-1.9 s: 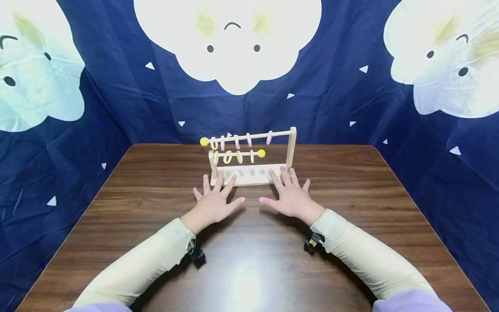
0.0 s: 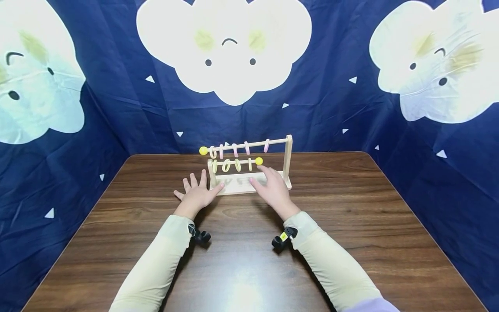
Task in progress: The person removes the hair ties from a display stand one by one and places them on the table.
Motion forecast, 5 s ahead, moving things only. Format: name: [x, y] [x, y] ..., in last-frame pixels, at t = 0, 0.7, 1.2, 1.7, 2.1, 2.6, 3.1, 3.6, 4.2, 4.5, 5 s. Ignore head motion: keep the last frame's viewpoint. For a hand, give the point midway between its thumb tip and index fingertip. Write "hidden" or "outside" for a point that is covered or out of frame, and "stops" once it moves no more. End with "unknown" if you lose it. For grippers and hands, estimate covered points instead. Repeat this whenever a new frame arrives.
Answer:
pale yellow hair tie: [250, 165] [250, 165] [251, 164] [256, 163] [258, 163] [263, 163] [263, 169] [258, 176] [249, 184] [244, 189] [234, 197]
right hand: [247, 173] [243, 169] [243, 169] [250, 169] [252, 168] [255, 169] [255, 175] [250, 182] [242, 190] [237, 196] [230, 202]

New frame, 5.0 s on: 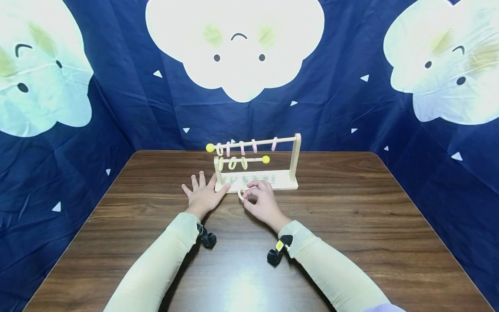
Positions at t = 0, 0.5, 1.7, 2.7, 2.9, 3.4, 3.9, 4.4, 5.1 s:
pale yellow hair tie: [244, 163] [244, 163] [244, 163] [244, 163] [246, 163] [254, 162] [260, 161] [264, 162] [272, 159]
right hand: [236, 201] [233, 205] [230, 201] [237, 168] [239, 168] [247, 166] [253, 166] [260, 166] [264, 164]

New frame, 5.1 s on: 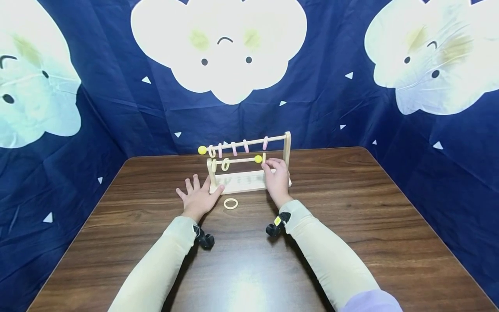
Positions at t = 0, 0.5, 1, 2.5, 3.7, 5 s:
pale yellow hair tie: [264, 159] [265, 166] [262, 175] [252, 197] [249, 201] hidden
right hand: [257, 164] [257, 170] [254, 179] [246, 204] [239, 199] [217, 169]

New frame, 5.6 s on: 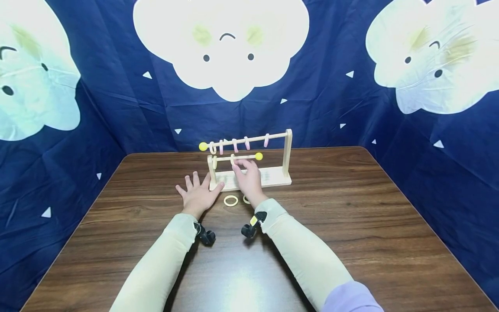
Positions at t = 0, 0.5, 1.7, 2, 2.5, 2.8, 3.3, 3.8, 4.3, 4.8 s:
pale yellow hair tie: [232, 160] [242, 160] [258, 158] [259, 157] [266, 157] [266, 161] [271, 173] [267, 184] [268, 195] [268, 196]
right hand: [226, 164] [236, 163] [253, 162] [255, 161] [258, 160] [259, 165] [263, 178] [262, 190] [261, 200] [260, 202]

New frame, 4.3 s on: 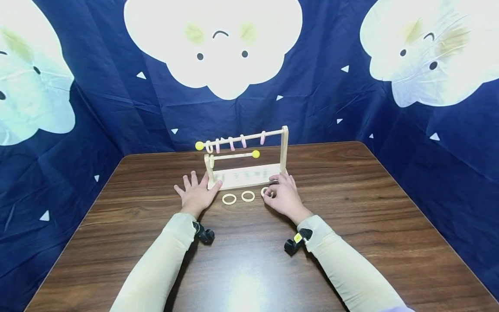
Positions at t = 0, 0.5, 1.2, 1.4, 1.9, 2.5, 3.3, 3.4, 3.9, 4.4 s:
pale yellow hair tie: [211, 161] [211, 161] [211, 161] [211, 161] [211, 161] [211, 161] [218, 159] [221, 159] [233, 158] [243, 158]
right hand: [259, 197] [258, 200] [252, 190] [244, 182] [222, 169] [206, 165] [211, 163] [214, 162] [227, 161] [237, 161]

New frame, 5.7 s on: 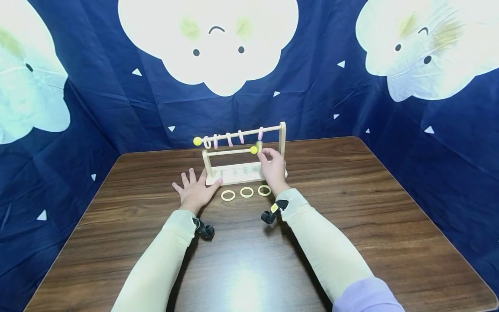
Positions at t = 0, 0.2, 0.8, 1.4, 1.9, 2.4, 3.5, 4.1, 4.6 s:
pale yellow hair tie: [260, 148] [262, 149] [267, 159] [279, 174] [279, 184] [281, 187] stops
right hand: [253, 152] [254, 152] [261, 162] [272, 177] [274, 189] [274, 193] [281, 156] [274, 164] [274, 166]

